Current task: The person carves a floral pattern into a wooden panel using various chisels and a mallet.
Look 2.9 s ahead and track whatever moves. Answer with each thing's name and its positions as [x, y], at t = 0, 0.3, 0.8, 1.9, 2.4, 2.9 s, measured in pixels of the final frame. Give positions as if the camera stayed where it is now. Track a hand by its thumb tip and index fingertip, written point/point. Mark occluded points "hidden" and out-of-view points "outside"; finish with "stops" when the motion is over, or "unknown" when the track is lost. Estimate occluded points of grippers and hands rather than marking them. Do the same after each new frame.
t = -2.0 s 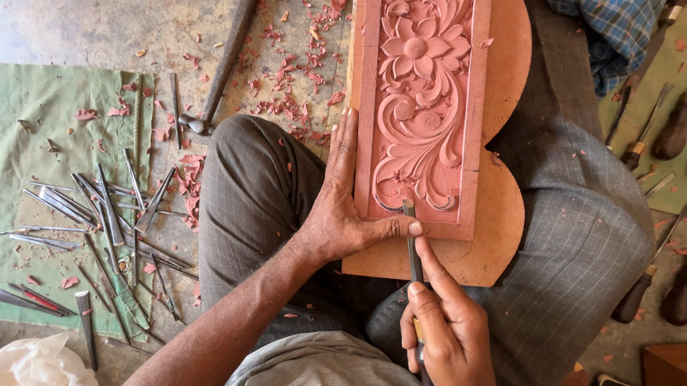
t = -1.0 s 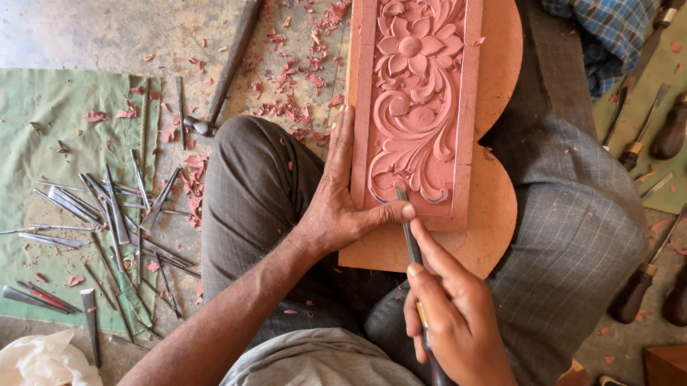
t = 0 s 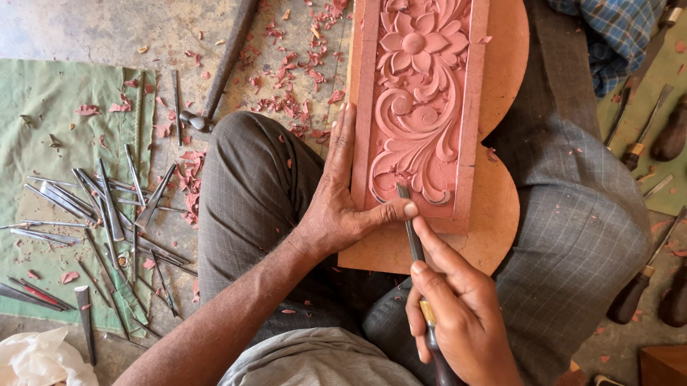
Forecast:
dark-handled chisel with brass ferrule: [424, 292] [431, 294] [439, 298] [425, 291] [507, 305] [518, 297]
left hand: [412, 216]/[347, 109] [412, 218]/[347, 109] [409, 239]/[346, 111] [406, 211]/[345, 112] [422, 215]/[342, 104] [259, 80]/[206, 56]
right hand: [418, 271]/[411, 217] [423, 270]/[416, 222] [435, 280]/[434, 224] [415, 269]/[408, 218] [500, 292]/[528, 237] [505, 298]/[538, 243]

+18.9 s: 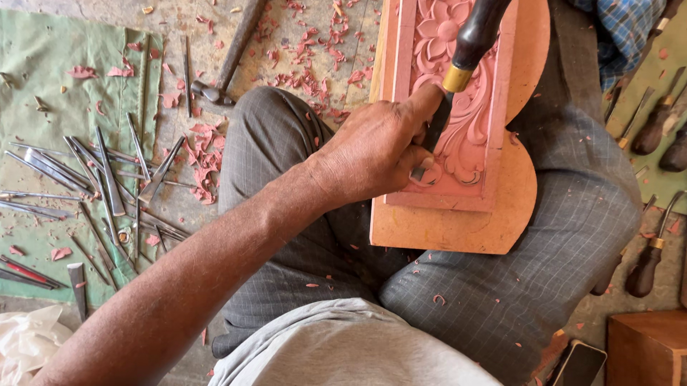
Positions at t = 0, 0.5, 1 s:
dark-handled chisel with brass ferrule: [456, 79] [448, 68] [412, 209]
left hand: [425, 157]/[423, 113] [432, 160]/[428, 140] [415, 296]/[408, 293]

